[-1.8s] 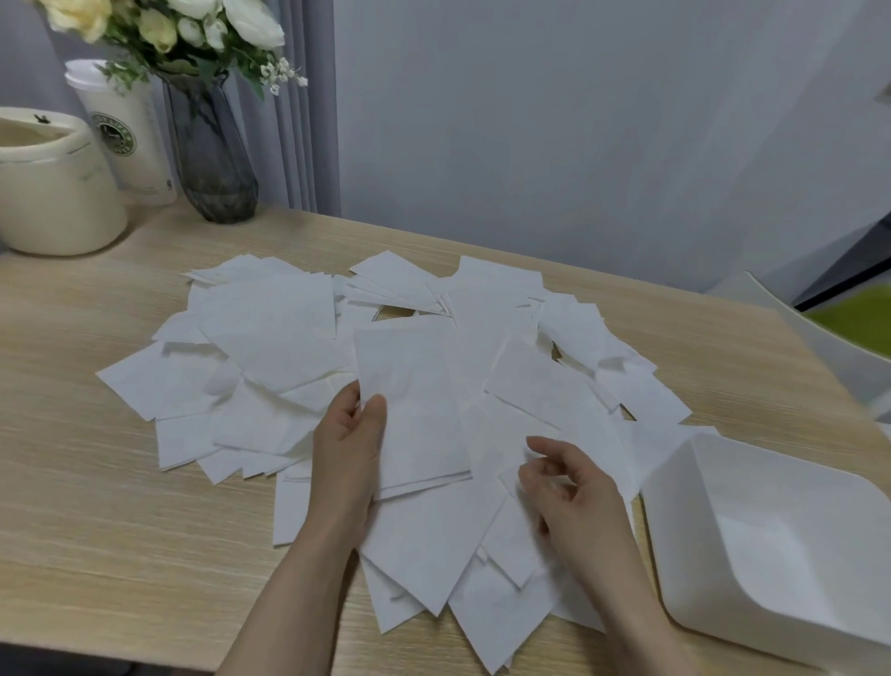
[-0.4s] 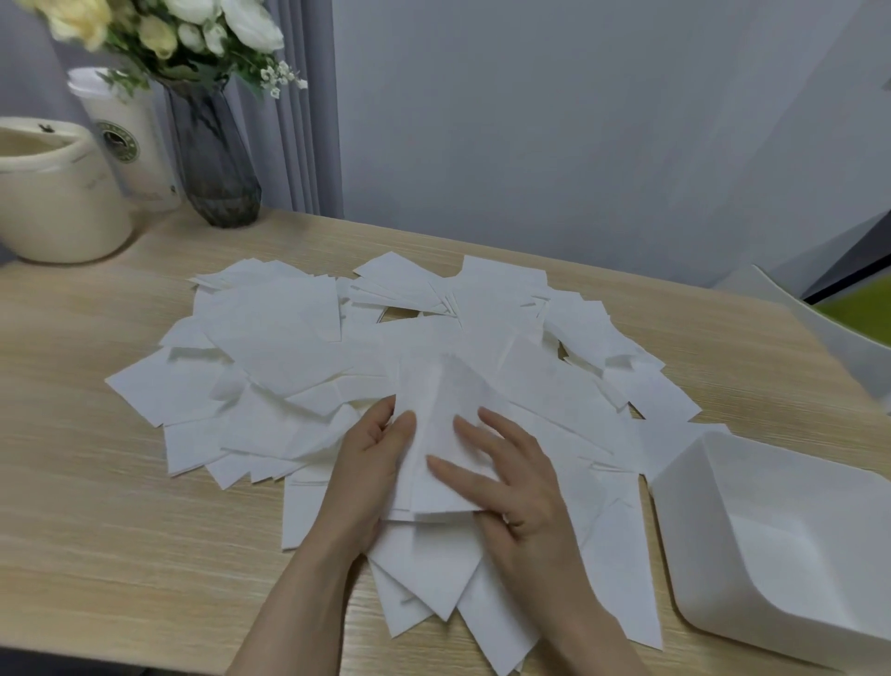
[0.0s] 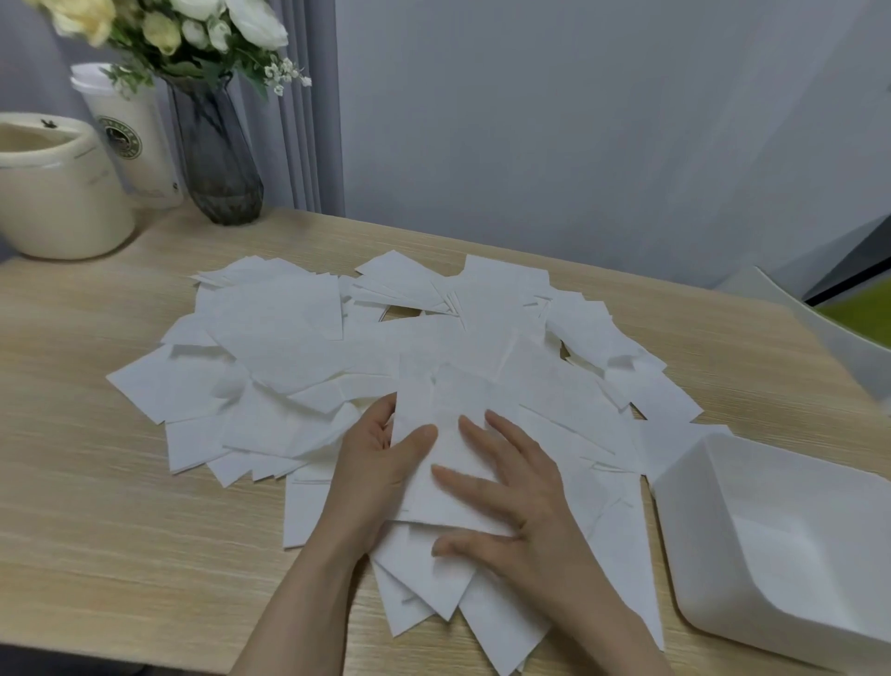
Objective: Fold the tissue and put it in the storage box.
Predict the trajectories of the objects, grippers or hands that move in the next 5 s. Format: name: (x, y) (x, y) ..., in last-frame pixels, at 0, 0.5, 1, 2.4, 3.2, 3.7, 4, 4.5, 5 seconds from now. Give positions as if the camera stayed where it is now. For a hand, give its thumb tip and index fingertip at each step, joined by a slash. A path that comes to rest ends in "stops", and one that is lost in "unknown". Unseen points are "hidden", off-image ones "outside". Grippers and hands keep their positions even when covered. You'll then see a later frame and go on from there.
stack of folded white tissues: (420, 439) (415, 433) (419, 432) (442, 436) (443, 438) (441, 436) (445, 440) stops
folded white tissue: (550, 390) (550, 390) (550, 390) (550, 390) (558, 396) (576, 401) (581, 397) (557, 437) (556, 436)
left hand: (438, 428)/(430, 396) (427, 423)/(426, 395) (401, 402)/(424, 389) (408, 410)/(427, 396) (409, 410)/(427, 397) (412, 414)/(409, 375) (416, 421)/(419, 390) stops
right hand: (432, 533)/(429, 461) (504, 453)/(516, 411) (503, 425)/(500, 409) (523, 434)/(526, 407) (585, 410)/(584, 383) (613, 394)/(596, 396) (625, 390)/(608, 394) (582, 427)/(576, 416) (576, 432)/(575, 417)

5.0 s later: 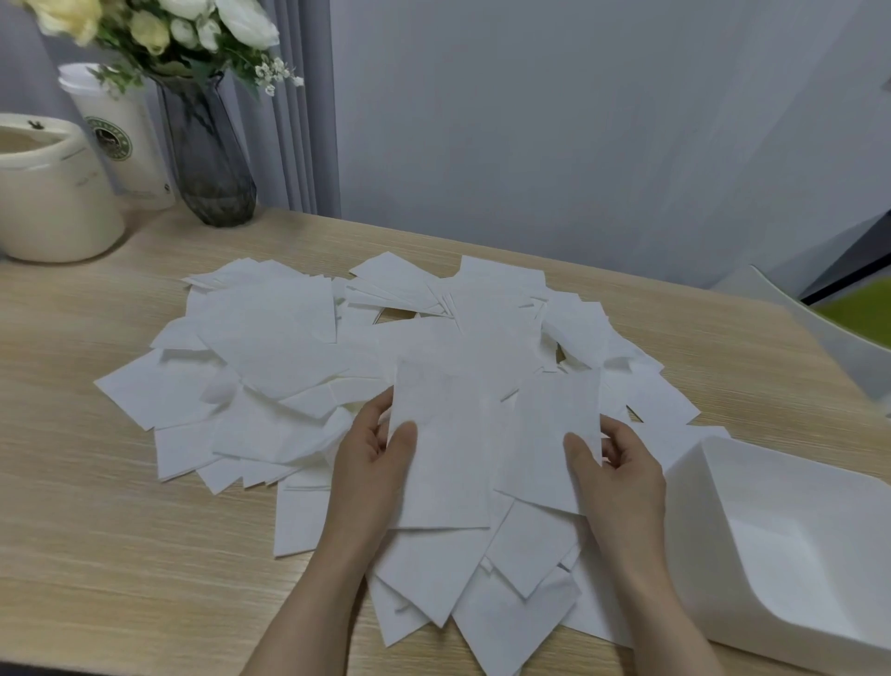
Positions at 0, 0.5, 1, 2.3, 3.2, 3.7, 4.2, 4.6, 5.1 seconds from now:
stack of folded white tissues: (441, 447) (441, 444) (422, 445) (437, 443) (444, 443) (431, 421) (438, 399) (550, 419) (745, 465)
folded white tissue: (551, 440) (561, 433) (476, 443) (439, 443) hidden hidden hidden hidden hidden
left hand: (410, 426)/(411, 389) (397, 414)/(419, 398) (392, 410)/(412, 388) (408, 419)/(432, 403) (413, 420)/(418, 390) (401, 401)/(411, 378) (415, 401)/(401, 372) (493, 401)/(482, 349) (667, 458)/(664, 403)
right hand: (572, 436)/(571, 420) (600, 431)/(580, 438) (509, 435)/(493, 433) (472, 433)/(455, 425) (478, 440)/(469, 427) (475, 435)/(498, 390) (469, 452)/(475, 416) (613, 448)/(591, 415) (775, 486)/(786, 442)

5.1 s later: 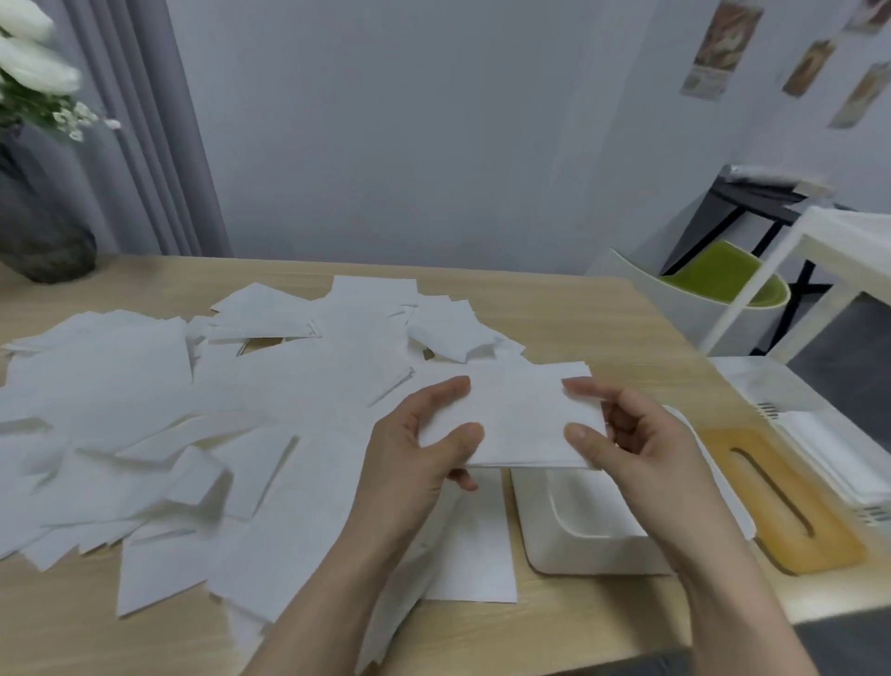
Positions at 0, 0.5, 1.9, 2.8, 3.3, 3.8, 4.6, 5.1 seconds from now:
stack of folded white tissues: (515, 415) (624, 441) (609, 484) stops
left hand: (478, 425)/(473, 378) (592, 448)/(591, 419) (586, 448)/(592, 440) (574, 472)/(561, 413) (570, 467)/(558, 413) (569, 467)/(560, 413) (576, 467)/(566, 415) (560, 465)/(553, 413)
right hand: (564, 428)/(560, 390) (677, 438)/(678, 421) (689, 484)/(674, 478) (635, 490)/(610, 526) (604, 484)/(596, 520) (605, 531)/(570, 486) (625, 569)/(592, 473) (613, 566)/(588, 484)

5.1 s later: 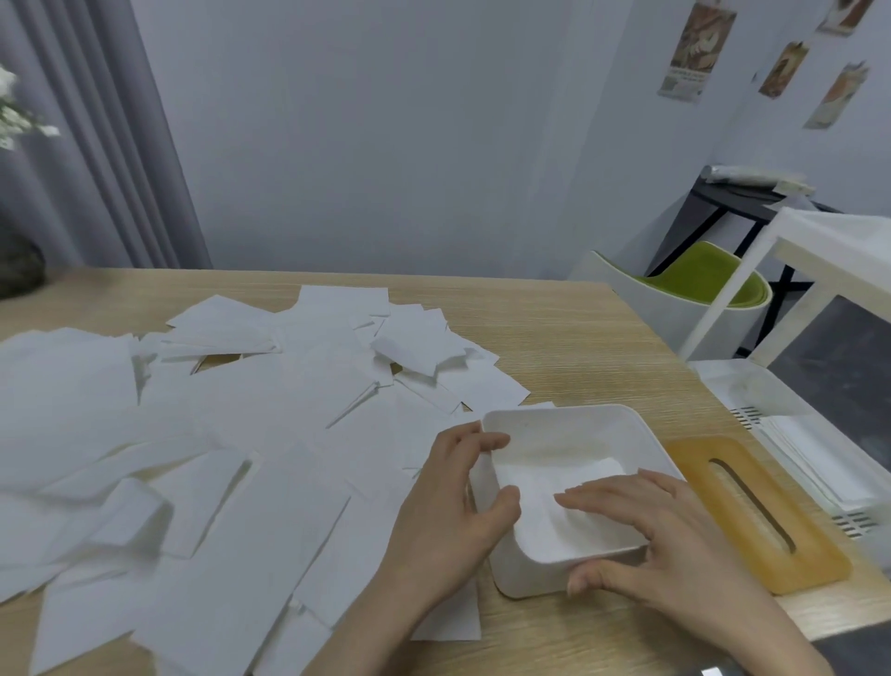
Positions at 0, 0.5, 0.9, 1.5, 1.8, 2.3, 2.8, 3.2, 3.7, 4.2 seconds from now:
folded white tissue: hidden hidden (266, 577) (266, 577) (270, 547) (264, 499) (250, 497) (249, 498) (239, 495) (233, 493)
folded white tissue: hidden hidden hidden hidden hidden hidden (342, 518) (342, 518) (342, 508) (347, 474)
left hand: (517, 493)/(514, 434) (322, 464)/(314, 411) (281, 499)/(281, 455) (273, 508)/(287, 460) (253, 493)/(243, 437) (227, 485)/(245, 474) (206, 489)/(219, 464) (207, 487)/(218, 464) (195, 487)/(207, 462) (190, 487)/(201, 463)
right hand: (570, 607)/(551, 511) (371, 546)/(364, 482) (343, 501)/(382, 426) (262, 549)/(284, 506) (296, 503)/(287, 521) (330, 461)/(315, 454) (338, 502)/(340, 465) (324, 516)/(343, 496) (317, 516)/(346, 476) (365, 464)/(377, 481)

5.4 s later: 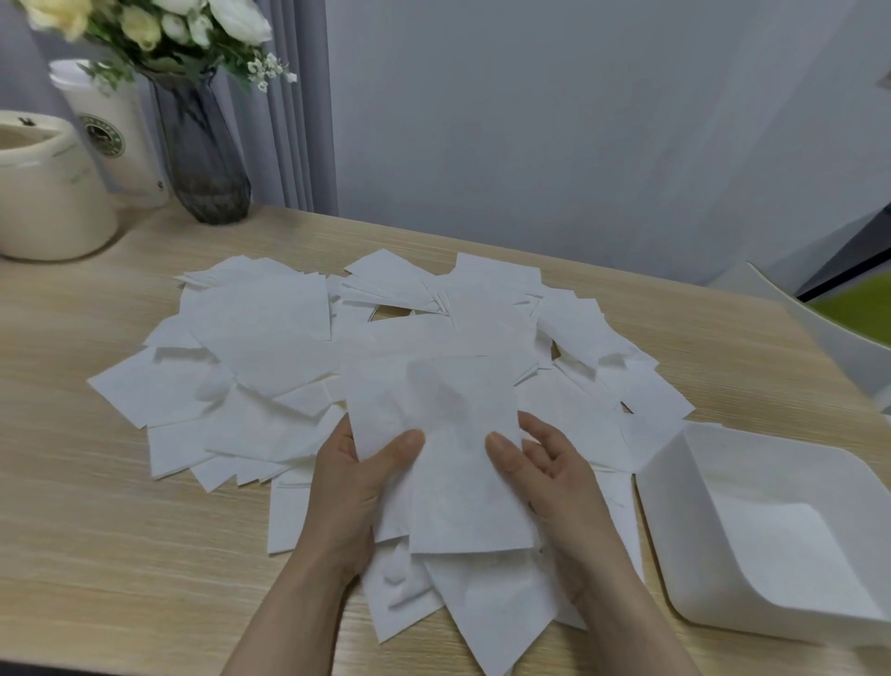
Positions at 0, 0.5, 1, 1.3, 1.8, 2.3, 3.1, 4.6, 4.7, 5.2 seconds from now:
folded white tissue: (388, 439) (391, 436) (414, 452) (393, 457) (427, 455) (434, 453) (444, 430) (429, 435) (412, 433) (436, 432)
folded white tissue: (468, 454) (470, 464) (498, 440) (450, 454) (440, 451) (435, 452) (444, 430) hidden hidden hidden
folded white tissue: hidden hidden hidden hidden hidden hidden hidden (517, 418) (479, 426) (441, 429)
left hand: (433, 440)/(411, 407) (429, 446)/(423, 407) (401, 423)/(419, 399) (384, 409)/(415, 407) (388, 396)/(418, 401) (385, 410)/(420, 412) (404, 422)/(408, 396) (401, 425)/(405, 395) (395, 422)/(403, 393) (393, 418)/(406, 395)
right hand: (488, 449)/(501, 416) (476, 459)/(463, 438) (531, 432)/(514, 440) (483, 439)/(465, 448) (470, 434)/(453, 444) (465, 436)/(449, 448) (495, 440)/(494, 434) (557, 426)/(557, 406) (521, 436)/(516, 412) (485, 453)/(472, 407)

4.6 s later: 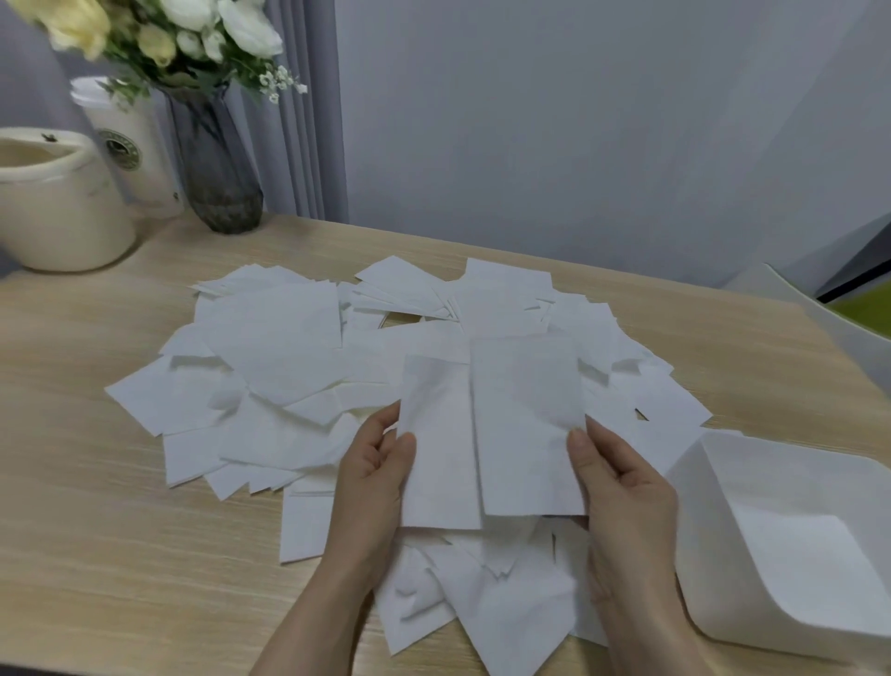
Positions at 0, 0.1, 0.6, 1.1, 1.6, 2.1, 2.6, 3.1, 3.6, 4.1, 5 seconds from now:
folded white tissue: (440, 443) (423, 442) (448, 441) (447, 442) (452, 443) (453, 445) (452, 389) (522, 417) (778, 472) outside (864, 578)
folded white tissue: (529, 426) (490, 435) (452, 437) (448, 439) (454, 442) (453, 445) hidden hidden hidden hidden hidden
left hand: (412, 433)/(416, 403) (405, 430)/(414, 401) (404, 425)/(416, 402) (395, 425)/(409, 402) (400, 428)/(418, 403) (418, 433)/(418, 399) (418, 402)/(408, 366) (489, 424)/(441, 332) (682, 477)/(708, 449) (817, 537)/(828, 518) (807, 552)/(764, 562)
right hand: (569, 434)/(569, 415) (533, 445)/(528, 420) (496, 462)/(483, 416) (488, 464)/(485, 415) (498, 465)/(505, 419) (488, 470)/(501, 425) (467, 476)/(485, 435) (585, 467)/(574, 435) (869, 506)/(868, 477) outside outside

